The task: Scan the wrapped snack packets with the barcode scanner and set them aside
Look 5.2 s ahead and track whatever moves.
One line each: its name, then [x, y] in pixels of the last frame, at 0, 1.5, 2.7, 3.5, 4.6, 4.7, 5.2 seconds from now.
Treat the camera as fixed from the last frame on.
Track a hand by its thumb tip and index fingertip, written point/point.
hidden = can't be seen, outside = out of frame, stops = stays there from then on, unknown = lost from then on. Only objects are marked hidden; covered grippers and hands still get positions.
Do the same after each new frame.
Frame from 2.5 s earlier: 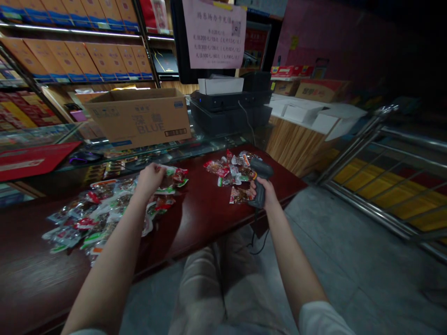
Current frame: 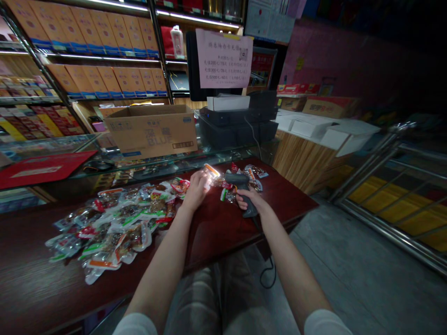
dark gray barcode scanner: [244, 191] [272, 181] [276, 180] [244, 186] [255, 180] [261, 172] [257, 171]
orange-trimmed clear snack packet: [210, 176] [179, 187] [179, 187] [179, 187] hidden hidden hidden
orange-trimmed clear snack packet: hidden [236, 183] [232, 161] [207, 173] [190, 178] [189, 181] [194, 181]
left hand: [205, 186]/[209, 181] [236, 182]/[236, 175] [226, 159]/[237, 164] [206, 183]/[200, 173] [194, 187]/[187, 182] [192, 188]/[184, 184] [195, 190]/[188, 178]
right hand: [237, 192]/[236, 192] [268, 177]/[262, 175] [272, 176]/[265, 175] [240, 186]/[238, 186] [249, 178]/[247, 180] [254, 171]/[252, 173] [252, 170]/[251, 172]

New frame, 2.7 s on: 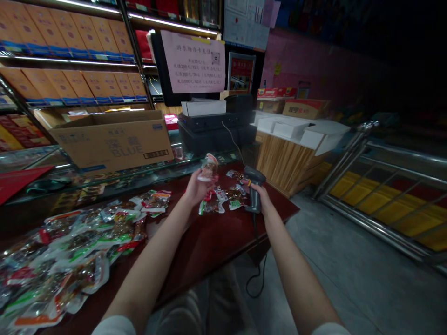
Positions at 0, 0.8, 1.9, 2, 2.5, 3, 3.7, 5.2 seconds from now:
dark gray barcode scanner: [255, 187] [221, 198] [232, 189] [239, 180] [237, 178] [234, 189] [228, 189] [215, 199]
orange-trimmed clear snack packet: [208, 169] [183, 185] [164, 191] [163, 194] [169, 194] [165, 199] hidden hidden
red snack packet: hidden [193, 193] [193, 193] [193, 193] [193, 193] [199, 195] [175, 190] [157, 198]
left hand: [201, 169]/[214, 172] [181, 196]/[174, 185] [167, 201]/[160, 196] [165, 202]/[156, 198] [170, 204]/[162, 191] [191, 201]/[195, 188] [173, 186]/[180, 188] [153, 188]/[176, 185]
right hand: [250, 183]/[245, 182] [215, 198]/[214, 198] [225, 188]/[225, 190] [232, 179]/[230, 180] [232, 177]/[232, 178] [228, 189]/[225, 188] [223, 190]/[219, 189] [212, 201]/[206, 201]

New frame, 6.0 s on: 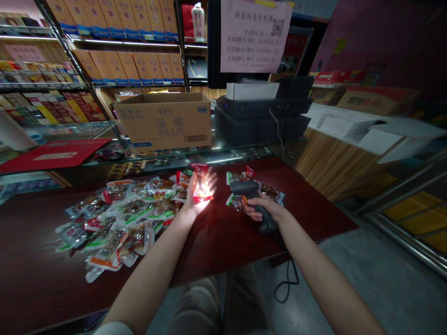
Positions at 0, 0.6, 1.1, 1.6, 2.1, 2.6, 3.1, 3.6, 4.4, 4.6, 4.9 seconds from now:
dark gray barcode scanner: [255, 200] [259, 194] [265, 192] [281, 182] [281, 181] [268, 188] [264, 192] [260, 195] [265, 191] [266, 190] [276, 186]
red snack packet: [202, 183] [192, 178] [181, 191] [171, 207] stops
green-trimmed clear snack packet: [234, 178] [234, 178] [234, 178] [235, 177] [227, 165] [214, 172] [209, 177] [211, 176] [195, 182] [190, 182] [188, 182]
left hand: [196, 170]/[212, 168] [192, 180]/[184, 170] [207, 193]/[201, 184] [227, 181]/[227, 171] [229, 172]/[223, 169] [217, 179]/[207, 174] [207, 176]/[204, 175] [209, 176]/[205, 175] [200, 185]/[200, 172] [213, 196]/[207, 187] [211, 196]/[201, 188]
right hand: [248, 203]/[247, 204] [254, 195]/[249, 194] [260, 191]/[254, 190] [279, 181]/[273, 179] [279, 181]/[273, 179] [263, 189]/[256, 188] [259, 190]/[252, 192] [253, 199]/[251, 197] [258, 193]/[260, 193] [260, 192]/[260, 191] [270, 186]/[265, 184]

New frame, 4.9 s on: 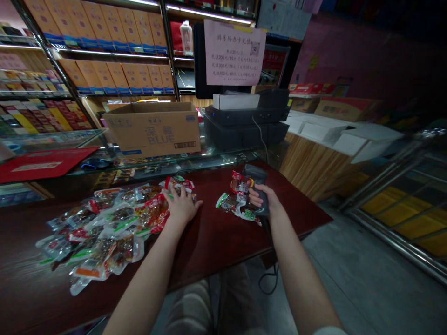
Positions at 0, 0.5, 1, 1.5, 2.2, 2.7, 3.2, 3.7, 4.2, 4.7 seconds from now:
dark gray barcode scanner: [260, 186] [261, 184] [262, 183] [254, 190] [247, 195] [246, 195] [250, 192] [251, 193] [263, 191] [272, 197]
green-trimmed clear snack packet: [178, 187] [183, 195] [183, 195] [183, 195] hidden hidden hidden hidden hidden hidden
red snack packet: [238, 181] [240, 179] [239, 178] [225, 178] [201, 176] [201, 173] [194, 181] [179, 185] [175, 186] [175, 186]
green-trimmed clear snack packet: [227, 203] [227, 203] [227, 203] [227, 203] [227, 203] [227, 203] [227, 203] [227, 203] [228, 202] [222, 193]
left hand: [201, 200]/[191, 193] [235, 182]/[228, 166] [234, 183]/[233, 179] [220, 185]/[219, 174] [200, 183]/[199, 181] [199, 183]/[201, 183] [191, 184]/[195, 184] [198, 192]/[196, 187] [227, 198]/[225, 189] [225, 201]/[221, 190]
right hand: [254, 187]/[250, 185] [256, 182]/[252, 181] [257, 181]/[253, 181] [249, 187]/[245, 189] [241, 195]/[239, 196] [239, 197]/[238, 197] [243, 193]/[242, 193] [245, 193]/[243, 193] [256, 190]/[254, 189] [266, 196]/[262, 195]

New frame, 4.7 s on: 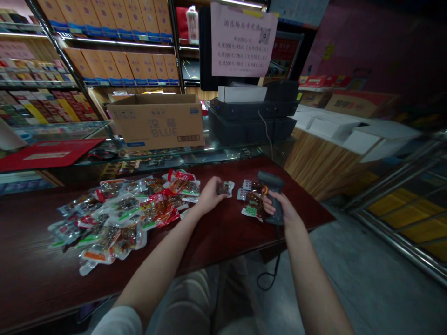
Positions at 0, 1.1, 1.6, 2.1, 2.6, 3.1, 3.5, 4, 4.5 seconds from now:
dark gray barcode scanner: [275, 194] [246, 187] [246, 191] [247, 190] [249, 190] [259, 189] [284, 193] [284, 193] [281, 195]
green-trimmed clear snack packet: [224, 188] [202, 169] [203, 170] [206, 171] [195, 186] [187, 184] stops
clear packet with brown snack: hidden hidden hidden hidden hidden hidden [250, 197] [254, 192] [220, 179]
left hand: [226, 196]/[223, 185] [206, 176]/[200, 171] [208, 177]/[201, 172] [209, 177]/[203, 173] [202, 180]/[205, 168] [206, 192]/[200, 183] [237, 195]/[234, 185] [248, 188]/[242, 195] [217, 183]/[219, 176]
right hand: [268, 192]/[264, 191] [240, 186]/[238, 186] [239, 190]/[237, 190] [240, 191]/[239, 191] [243, 189]/[240, 187] [254, 188]/[253, 190] [278, 191]/[275, 190] [278, 191]/[273, 190] [275, 193]/[271, 192]

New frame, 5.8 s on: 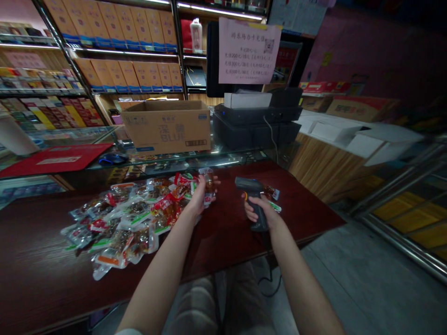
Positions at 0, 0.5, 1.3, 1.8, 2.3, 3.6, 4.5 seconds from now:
dark gray barcode scanner: [254, 200] [252, 201] [265, 194] [303, 195] [301, 194] [262, 199] [256, 208]
clear packet with brown snack: [207, 186] [209, 187] [207, 185] [204, 188] [217, 199] stops
clear packet with brown snack: [270, 192] [270, 192] [270, 192] [270, 192] [273, 191] [218, 180] [211, 187]
left hand: [201, 173]/[217, 178] [206, 175]/[216, 175] [206, 182]/[203, 187] [199, 182]/[197, 176] [253, 188]/[253, 182] [214, 187]/[208, 180] [210, 191]/[207, 184]
right hand: [249, 199]/[244, 197] [245, 202]/[241, 200] [260, 195]/[258, 197] [298, 192]/[295, 194] [296, 191]/[293, 194] [256, 198]/[250, 196] [250, 206]/[245, 202]

